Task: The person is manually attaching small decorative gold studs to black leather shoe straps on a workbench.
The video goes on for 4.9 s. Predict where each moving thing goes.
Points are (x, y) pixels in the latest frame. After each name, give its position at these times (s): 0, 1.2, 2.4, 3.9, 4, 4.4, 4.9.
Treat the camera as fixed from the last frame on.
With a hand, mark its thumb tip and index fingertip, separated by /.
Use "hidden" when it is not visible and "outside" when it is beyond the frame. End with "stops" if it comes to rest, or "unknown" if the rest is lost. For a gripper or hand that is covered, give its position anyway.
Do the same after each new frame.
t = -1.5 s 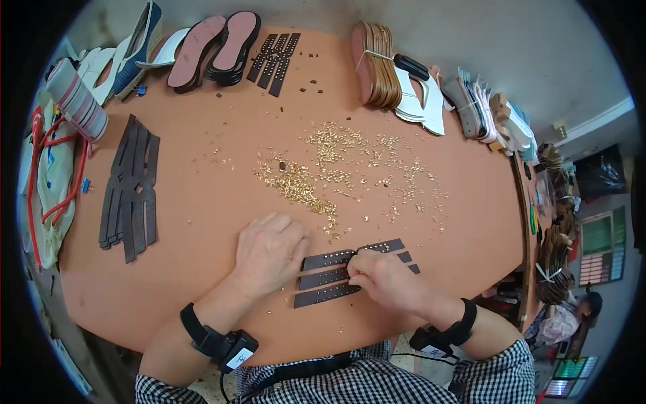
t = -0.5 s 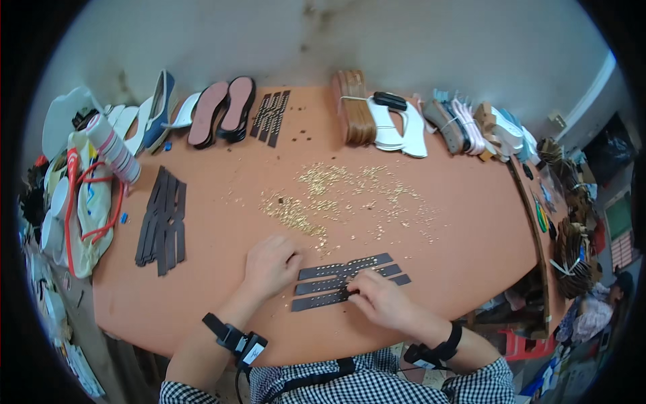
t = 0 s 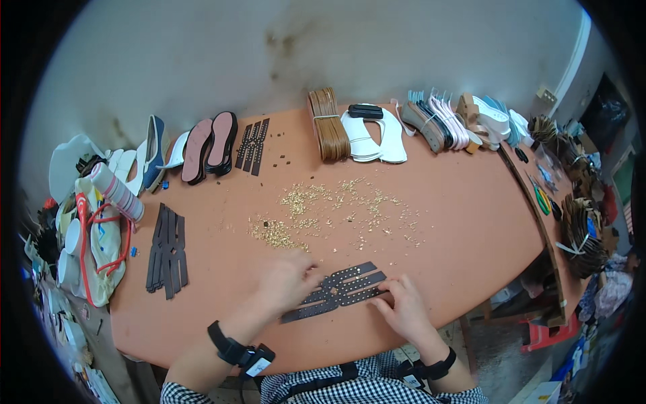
black leather shoe strap with gold studs: (334, 291) (328, 214) (334, 303) stops
left hand: (320, 277)/(312, 267) (309, 201)/(308, 197) (182, 298)/(200, 301) (269, 261)/(271, 257) stops
right hand: (377, 303)/(384, 290) (381, 280)/(361, 277) (406, 280)/(407, 269) (343, 235)/(343, 235) (342, 236)/(343, 234) (341, 238)/(341, 235) (335, 231)/(336, 228)

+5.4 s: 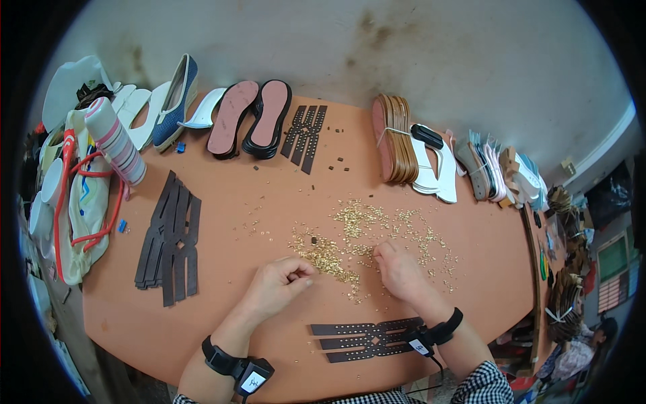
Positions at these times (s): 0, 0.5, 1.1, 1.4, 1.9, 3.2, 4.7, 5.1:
left hand: (308, 282)/(311, 275) (308, 281)/(310, 274) (310, 280)/(312, 275) (309, 280)/(312, 273) (323, 322)/(331, 308) (326, 322)/(331, 305) (323, 319)/(320, 315) (322, 319)/(319, 315)
right hand: (380, 259)/(378, 255) (381, 262)/(379, 257) (376, 258)/(376, 256) (374, 258)/(376, 256) (375, 260)/(379, 260) (389, 332)/(392, 326) (377, 260)/(382, 257) (376, 257)/(380, 253)

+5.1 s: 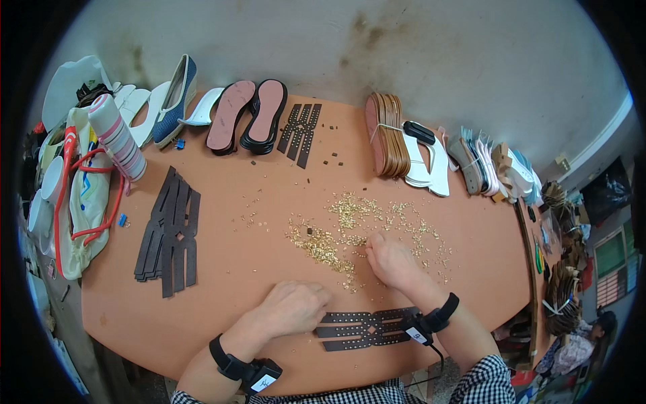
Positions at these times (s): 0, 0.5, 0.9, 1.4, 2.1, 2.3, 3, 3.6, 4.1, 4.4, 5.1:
right hand: (371, 250)/(375, 246) (372, 250)/(374, 246) (386, 294)/(389, 292) (387, 327)/(388, 322) (383, 328)/(386, 321) (382, 327)/(385, 320) (380, 320)/(384, 315) (371, 258)/(372, 255) stops

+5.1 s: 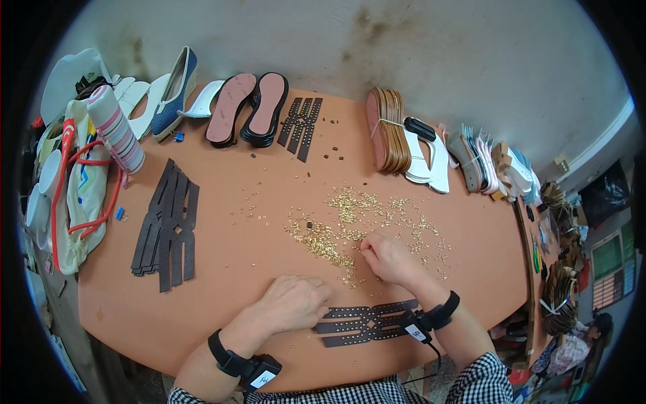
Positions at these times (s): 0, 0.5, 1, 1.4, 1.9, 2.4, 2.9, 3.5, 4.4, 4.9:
right hand: (369, 250)/(368, 249) (372, 251)/(373, 247) (390, 322)/(391, 316) (387, 327)/(388, 322) (386, 326)/(387, 320) (386, 323)/(387, 318) (386, 320)/(387, 314) (388, 315)/(387, 313) (370, 252)/(371, 252) (372, 250)/(375, 251)

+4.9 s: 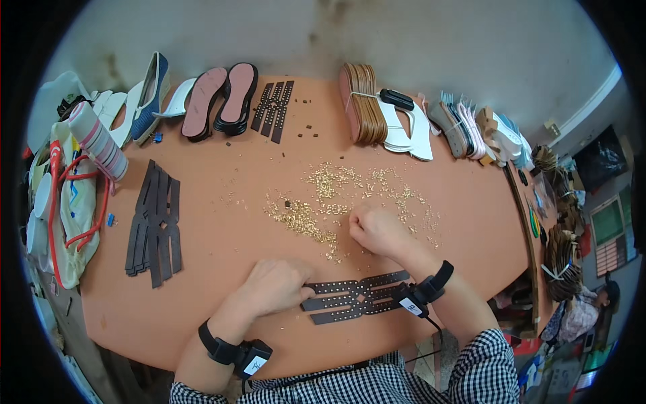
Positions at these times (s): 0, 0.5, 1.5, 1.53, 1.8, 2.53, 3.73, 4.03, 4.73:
right hand: (356, 225)/(360, 225) (390, 292)/(394, 289) (376, 301)/(379, 296) (376, 301)/(379, 296) (375, 298)/(379, 293) (352, 234)/(354, 228) (346, 224)/(351, 224) (381, 285)/(383, 282) (374, 308)/(378, 302)

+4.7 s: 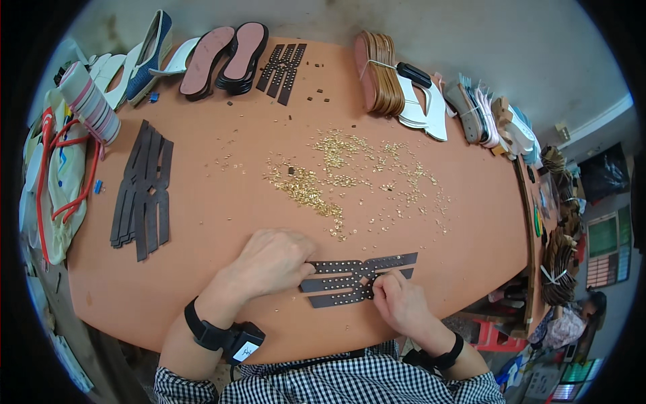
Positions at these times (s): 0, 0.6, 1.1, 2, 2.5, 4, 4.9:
black leather shoe strap with gold studs: (363, 281) (364, 281) (363, 280) (362, 280) (358, 277) (354, 274) (351, 276)
left hand: (309, 268)/(299, 259) (309, 268)/(300, 259) (308, 267)/(298, 258) (310, 275)/(300, 259) (317, 266)/(296, 259) (317, 254)/(297, 249) (314, 285)/(297, 248)
right hand: (376, 292)/(381, 286) (377, 292)/(381, 286) (375, 287)/(380, 277) (381, 227)/(383, 221) (365, 196)/(360, 183) (345, 190)/(342, 185) (364, 232)/(370, 228)

